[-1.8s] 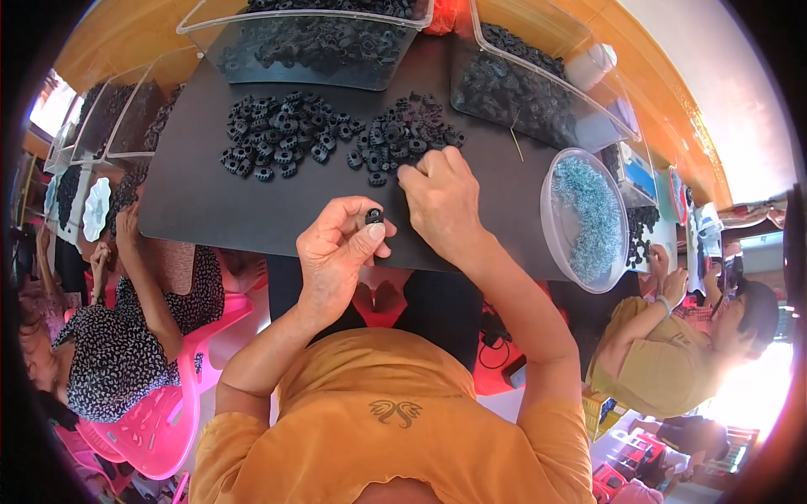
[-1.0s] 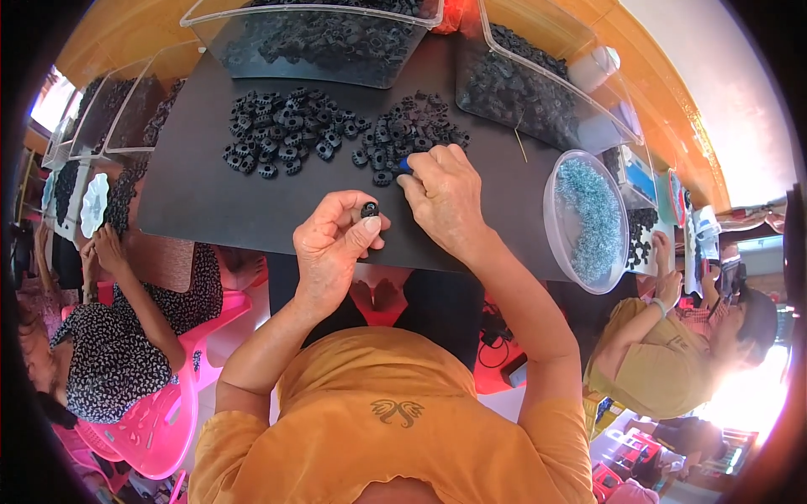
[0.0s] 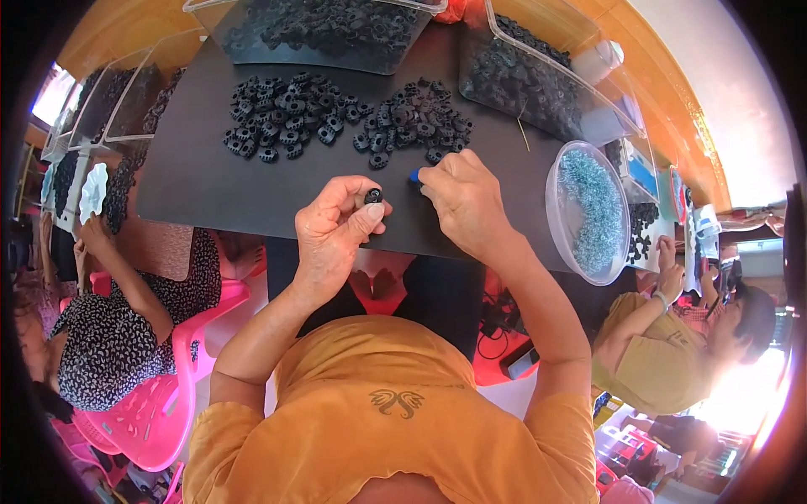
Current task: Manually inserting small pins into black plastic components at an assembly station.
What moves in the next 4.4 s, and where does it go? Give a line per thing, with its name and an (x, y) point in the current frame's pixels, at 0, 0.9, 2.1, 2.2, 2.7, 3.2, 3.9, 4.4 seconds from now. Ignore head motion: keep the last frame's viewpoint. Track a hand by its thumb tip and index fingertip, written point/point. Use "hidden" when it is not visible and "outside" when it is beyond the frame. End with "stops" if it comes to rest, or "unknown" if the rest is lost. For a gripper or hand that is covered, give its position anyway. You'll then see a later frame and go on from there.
black plastic housing: hidden (407, 211) (409, 219) (410, 221) (408, 217) hidden hidden (578, 26)
right hand: (431, 188)/(429, 178) (433, 206)/(432, 192) (432, 220)/(436, 213) (431, 221)/(435, 213) (433, 221)/(435, 212) (462, 210)/(460, 201) (452, 210)/(451, 200) (458, 205)/(456, 191)

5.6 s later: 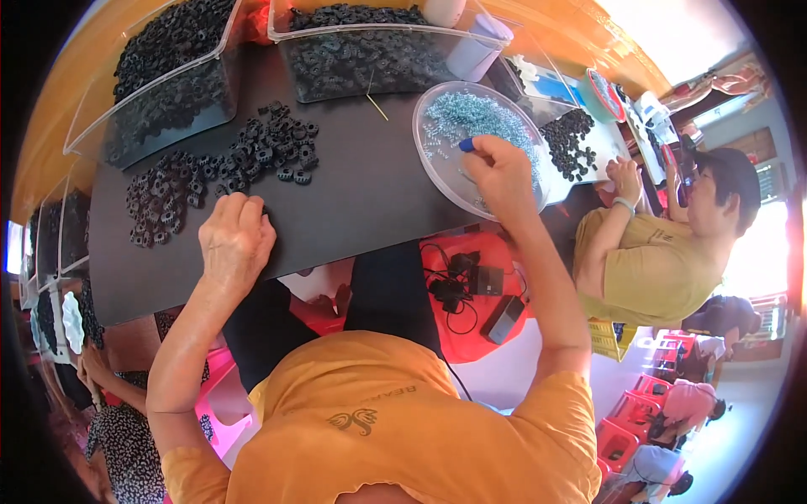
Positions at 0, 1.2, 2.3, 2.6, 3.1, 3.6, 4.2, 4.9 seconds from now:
black plastic housing: hidden (317, 238) (310, 236) (313, 235) (276, 238) (247, 237) (255, 240) (251, 242)
left hand: (260, 219)/(259, 203) (317, 246)/(320, 227) (303, 233)/(304, 225) (311, 236)/(315, 224) (277, 245)/(277, 230) (246, 242)/(247, 229) (255, 248)/(252, 234) (253, 250)/(250, 235)
right hand: (469, 157)/(469, 149) (347, 234)/(352, 233) (328, 239)/(333, 240) (320, 228)/(329, 232) (290, 195)/(291, 185) (272, 194)/(258, 186) (267, 190)/(264, 181) (285, 193)/(279, 185)

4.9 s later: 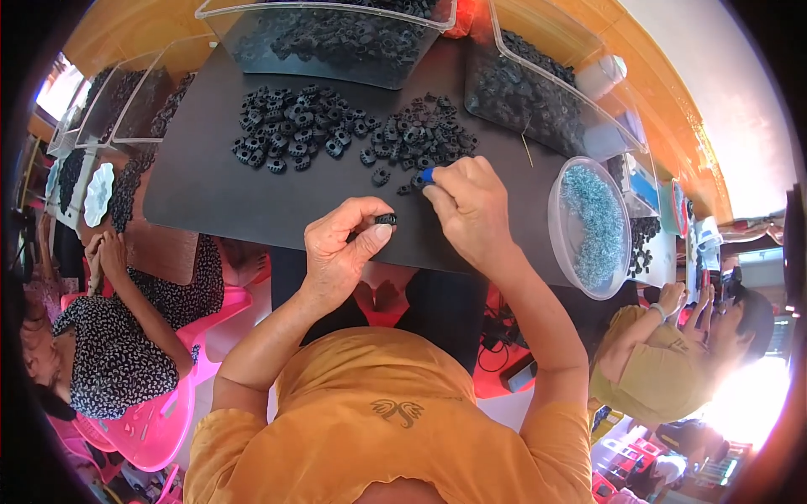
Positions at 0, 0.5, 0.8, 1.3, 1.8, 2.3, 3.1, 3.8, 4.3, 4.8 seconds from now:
black plastic housing: (385, 219) (384, 220) (385, 217) (411, 223) (411, 233) (408, 229) hidden hidden hidden hidden
small black plastic insert: (405, 190) (413, 201) (418, 208) (428, 221) (421, 230) hidden hidden hidden hidden hidden
left hand: (388, 229)/(386, 212) (388, 225)/(387, 214) (389, 225)/(388, 209) (410, 228)/(415, 217) (412, 238)/(416, 228) (411, 237)/(415, 230) (400, 252)/(403, 240) (525, 81)/(531, 73) (429, 180)/(430, 169) (412, 191)/(421, 185)
right hand: (435, 190)/(437, 181) (413, 201)/(413, 195) (424, 212)/(434, 206) (438, 221)/(436, 211) (429, 233)/(440, 222) (431, 232)/(441, 226) (464, 219)/(463, 208) (453, 223)/(451, 213) (456, 229)/(455, 218) (574, 230)/(578, 223)

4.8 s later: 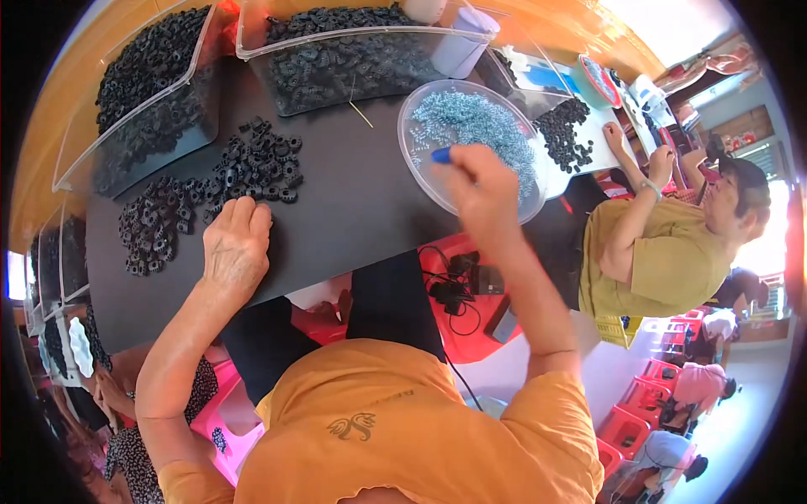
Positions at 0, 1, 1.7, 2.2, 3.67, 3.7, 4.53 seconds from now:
black plastic housing: hidden (318, 254) (313, 253) (304, 253) (287, 262) (286, 263) (273, 273)
left hand: (263, 224)/(263, 217) (314, 254)/(321, 251) (309, 252)/(318, 240) (303, 250)/(310, 238) (293, 265)/(296, 252) (290, 266)/(292, 253) (278, 279)/(279, 263)
right hand: (444, 168)/(446, 158) (467, 158)/(464, 151) (464, 159)/(460, 151) (464, 156)/(467, 145) (300, 208)/(298, 197) (297, 199)/(291, 186) (271, 203)/(263, 191)

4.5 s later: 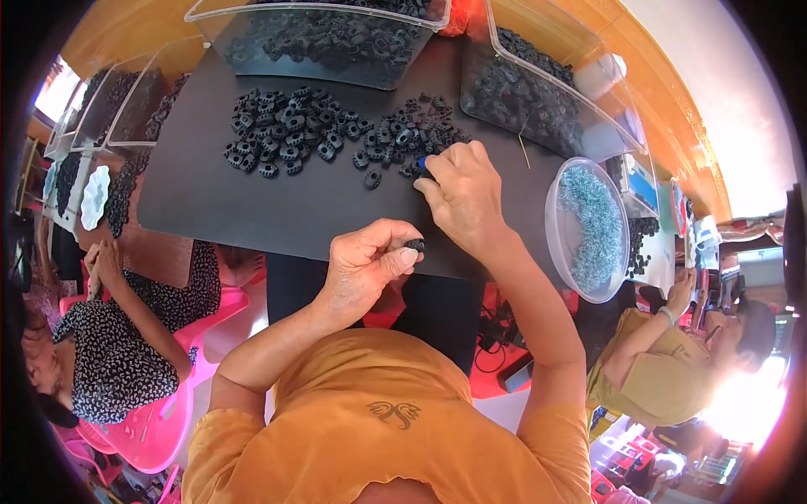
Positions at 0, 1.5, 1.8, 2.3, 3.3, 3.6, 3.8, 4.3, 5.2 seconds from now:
black plastic housing: (415, 247) (411, 246) (410, 246) (420, 222) (419, 229) (422, 234) (424, 238) (423, 245) hidden
small black plastic insert: hidden hidden hidden (432, 218) (443, 227) (442, 233) (435, 237) hidden hidden
left hand: (414, 254)/(417, 240) (411, 254)/(415, 238) (410, 253)/(414, 239) (419, 227)/(423, 216) (418, 232)/(422, 218) (422, 238)/(426, 226) (423, 243)/(429, 230) (426, 253)/(429, 239) (406, 243)/(409, 228)
right hand: (426, 181)/(429, 167) (415, 209)/(422, 204) (418, 205)/(431, 204) (443, 210)/(436, 207) (450, 237)/(456, 226) (452, 237)/(455, 225) (445, 238)/(449, 234) (443, 245)/(447, 240) (466, 235)/(466, 230)

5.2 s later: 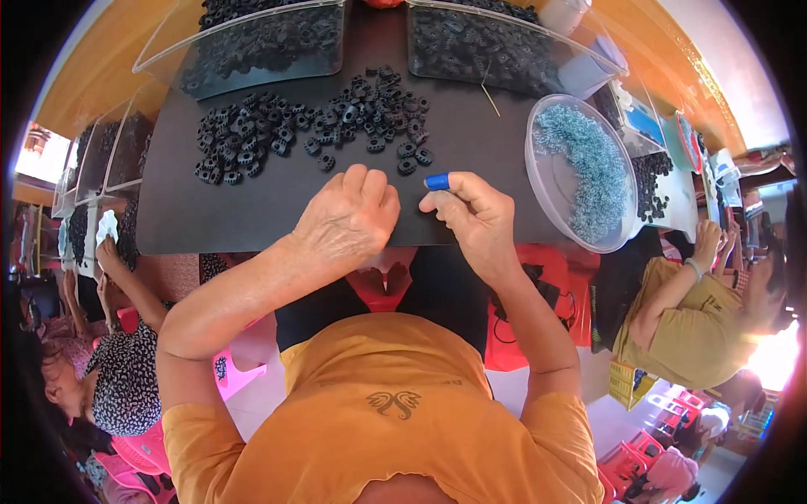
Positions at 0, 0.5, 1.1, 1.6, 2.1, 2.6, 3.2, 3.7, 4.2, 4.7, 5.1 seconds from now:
black plastic housing: (406, 165) (406, 165) (406, 165) hidden hidden hidden (438, 220) (431, 220) (414, 200) (400, 185) (399, 179)
clump of light blue metal springs: hidden hidden hidden hidden hidden hidden hidden hidden (521, 149) (426, 160) (423, 153)
left hand: (375, 218)/(375, 202) (372, 218)/(385, 194) outside (407, 168)/(411, 160) (419, 161)/(424, 154) (447, 211)/(440, 187) (433, 234)/(431, 212) (431, 232)/(427, 215) (410, 209)/(413, 193) (401, 197)/(394, 179) (402, 192)/(401, 179)
right hand: (436, 199)/(435, 194) (443, 184)/(436, 173) (454, 164)/(457, 154) (466, 250)/(467, 245) (575, 343)/(554, 335) (569, 172)/(557, 159) (547, 176)/(554, 170) (555, 166)/(565, 170) (527, 159)/(537, 167) (464, 166)/(465, 142) (431, 166)/(444, 161)

